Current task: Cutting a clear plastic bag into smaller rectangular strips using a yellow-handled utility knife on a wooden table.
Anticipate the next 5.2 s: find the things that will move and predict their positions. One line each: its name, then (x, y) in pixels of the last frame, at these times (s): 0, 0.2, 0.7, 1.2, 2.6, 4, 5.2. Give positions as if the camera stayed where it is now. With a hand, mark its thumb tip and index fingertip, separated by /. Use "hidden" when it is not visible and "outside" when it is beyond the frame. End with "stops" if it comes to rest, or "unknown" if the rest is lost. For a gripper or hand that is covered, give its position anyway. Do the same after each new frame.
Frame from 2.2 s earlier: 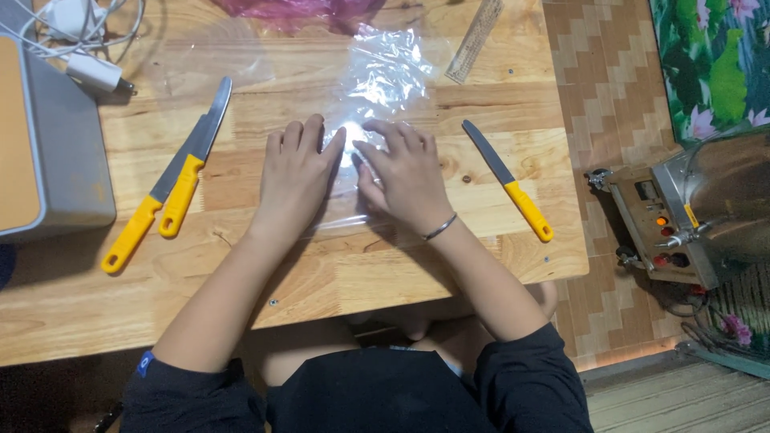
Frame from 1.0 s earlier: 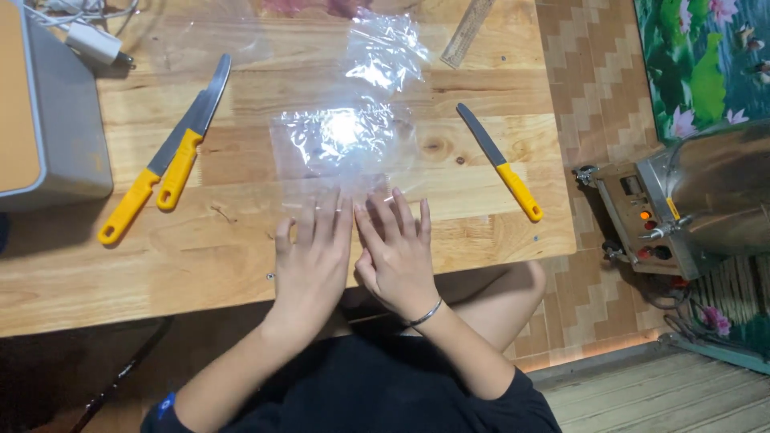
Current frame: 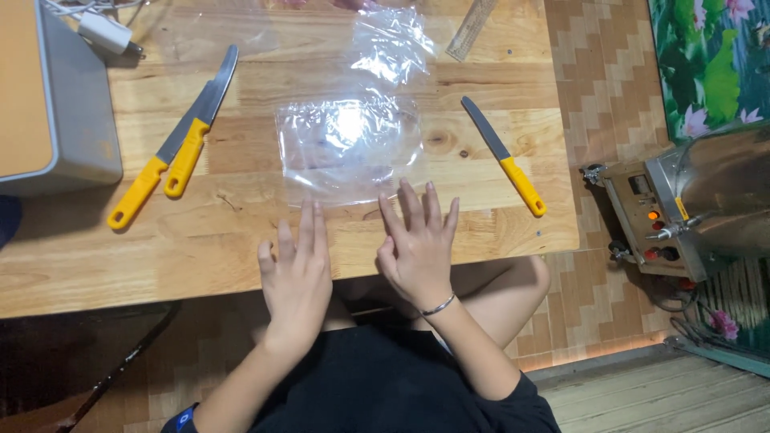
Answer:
small yellow-handled knife: (505, 159) (505, 159) (505, 159) (505, 166) (490, 293) (453, 284) (426, 250)
clear plastic bag: (350, 152) (351, 154) (351, 154) (357, 159) (344, 161) (347, 163) (341, 166)
left hand: (302, 244)/(319, 209) (293, 250)/(303, 214) (295, 250)/(304, 215) (335, 152)/(341, 124) (394, 229)/(388, 213) (391, 231)/(386, 224) (388, 224)/(366, 139)
right hand: (387, 240)/(377, 196) (412, 237)/(407, 196) (427, 233)/(428, 192) (495, 176)/(513, 164) (494, 316)/(506, 296) (456, 307)/(471, 289) (429, 270)/(445, 258)

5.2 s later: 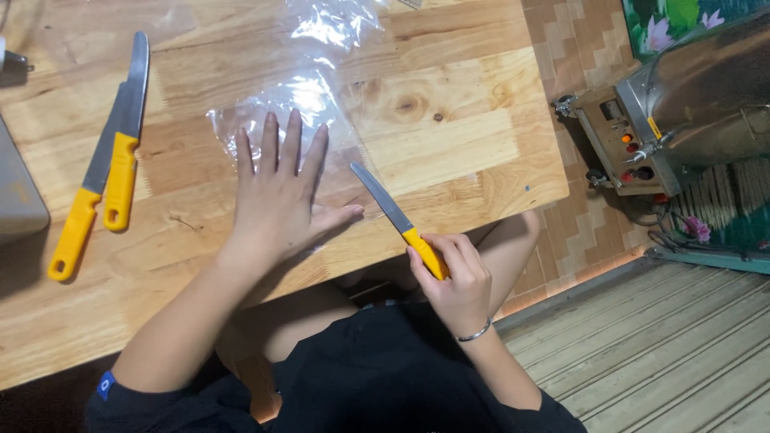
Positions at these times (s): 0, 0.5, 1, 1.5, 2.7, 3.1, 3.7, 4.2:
small yellow-handled knife: (408, 232) (408, 240) (408, 239) (406, 238) (425, 143) (418, 110) (399, 57) (414, 107)
left hand: (362, 210)/(320, 121) (348, 209)/(297, 117) (276, 128)/(232, 72) (318, 156)/(272, 109) (320, 154)/(280, 109) stops
right hand: (414, 251)/(428, 236) (413, 259)/(425, 241) (412, 259)/(425, 240) (408, 261)/(422, 242) (447, 146)/(437, 134) (439, 116)/(431, 103) (418, 61)/(409, 47) (442, 113)/(418, 97)

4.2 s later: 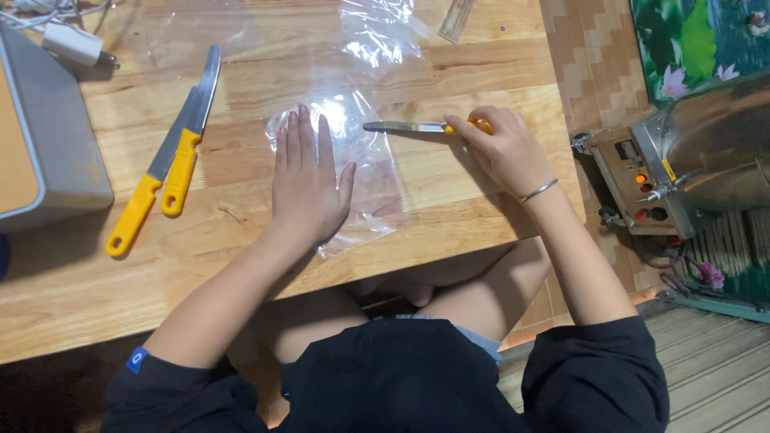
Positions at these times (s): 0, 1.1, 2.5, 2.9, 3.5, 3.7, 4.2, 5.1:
small yellow-handled knife: (443, 127) (492, 208) (449, 258) (432, 247) (434, 252) (438, 255) (441, 250) (418, 223)
left hand: (353, 163)/(319, 119) (352, 165)/(318, 122) (354, 167)/(317, 120) (359, 168)/(313, 120) (361, 173)/(309, 120) stops
right hand: (468, 134)/(448, 118) (516, 206)/(496, 200) (456, 276)/(456, 248) (436, 271)/(449, 246) (438, 277)/(452, 261) (443, 279)/(456, 263) (446, 273)/(461, 262) (424, 242)/(441, 237)

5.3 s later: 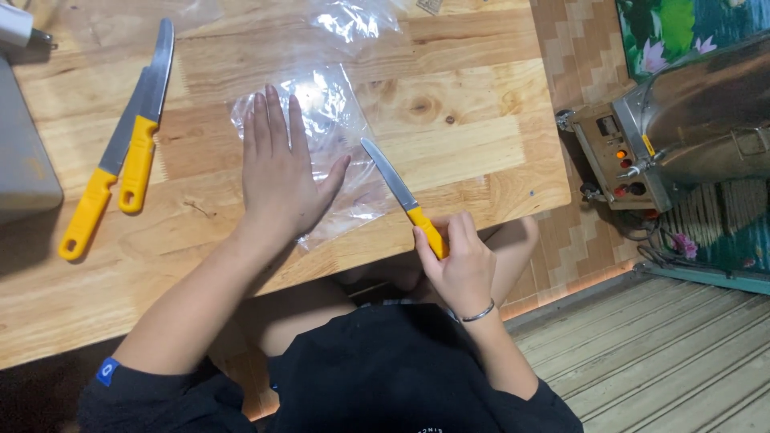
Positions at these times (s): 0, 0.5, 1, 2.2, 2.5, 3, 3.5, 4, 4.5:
small yellow-handled knife: (413, 210) (407, 197) (402, 182) (386, 149) (399, 161) (383, 125) (378, 96) (441, 123) (444, 102)
clear plastic bag: (313, 154) (315, 154) (315, 153) (313, 154) (315, 153) (312, 151) (313, 151) (315, 147) (333, 143)
left hand: (344, 155)/(286, 99) (346, 155)/(289, 99) (348, 153)/(289, 98) (349, 156)/(294, 101) (351, 154)/(296, 101) (351, 153)/(295, 98) (351, 153)/(296, 99) (362, 170)/(341, 113) (336, 134)/(337, 123)
right hand: (419, 230)/(436, 222) (412, 218)/(432, 211) (409, 201)/(427, 197) (386, 168)/(408, 162) (400, 181)/(419, 175) (383, 145)/(404, 140) (378, 118)/(398, 110) (437, 145)/(455, 135) (353, 145)/(342, 86)

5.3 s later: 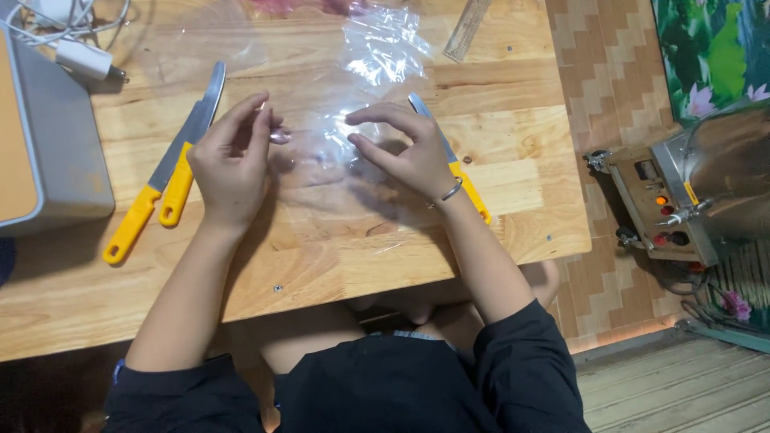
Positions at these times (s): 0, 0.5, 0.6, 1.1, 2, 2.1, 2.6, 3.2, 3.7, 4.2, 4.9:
clear plastic bag: (327, 156) (329, 160) (334, 159) (337, 161) (340, 162) (340, 162) (341, 159) (342, 171) (344, 183) (341, 157) (341, 158)
left hand: (266, 113)/(265, 95) (275, 126)/(253, 96) (288, 145)/(282, 120) (311, 153)/(236, 65) (307, 141)/(305, 108) (302, 138)/(300, 108) (306, 143)/(307, 130) (325, 165)/(322, 156) (331, 196)/(340, 181) (292, 146)/(295, 130) (290, 145)/(296, 132)
right hand: (353, 137)/(351, 122) (306, 194)/(312, 116) (303, 198)/(314, 112) (350, 135)/(339, 120) (364, 114)/(363, 106) (365, 112)/(364, 104) (372, 111)/(369, 122) (359, 133)/(355, 117) (358, 161)/(355, 155) (391, 115)/(386, 103) (394, 112)/(386, 104)

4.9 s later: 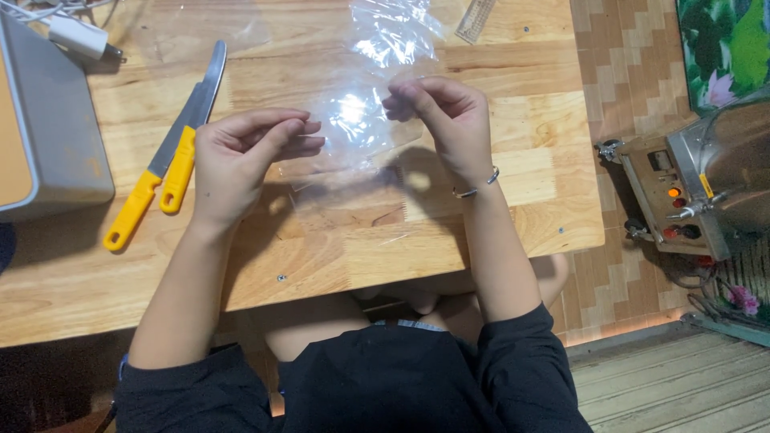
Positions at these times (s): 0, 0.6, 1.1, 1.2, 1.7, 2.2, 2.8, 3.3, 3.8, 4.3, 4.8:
clear plastic bag: (349, 144) (352, 174) (330, 141) (326, 138) (310, 117) (338, 147) (338, 142) (342, 137) (348, 142) (348, 150) (367, 201)
left hand: (295, 130)/(301, 116) (329, 172)/(346, 167) (269, 107)/(281, 101) (274, 109)/(283, 102) (222, 93)/(234, 81) (335, 131)/(339, 125) (322, 125)/(321, 125) (302, 116)/(303, 111) (295, 120)/(295, 112) (292, 132)/(293, 121) (345, 185)/(347, 181)
right hand: (405, 96)/(396, 87) (372, 134)/(370, 136) (340, 162)/(323, 108) (327, 163)/(322, 132) (356, 119)/(356, 115) (346, 143)/(341, 135) (357, 123)/(357, 126) (378, 101)/(379, 103) (399, 100)/(406, 96) (454, 88)/(452, 69) (370, 181)/(369, 183)

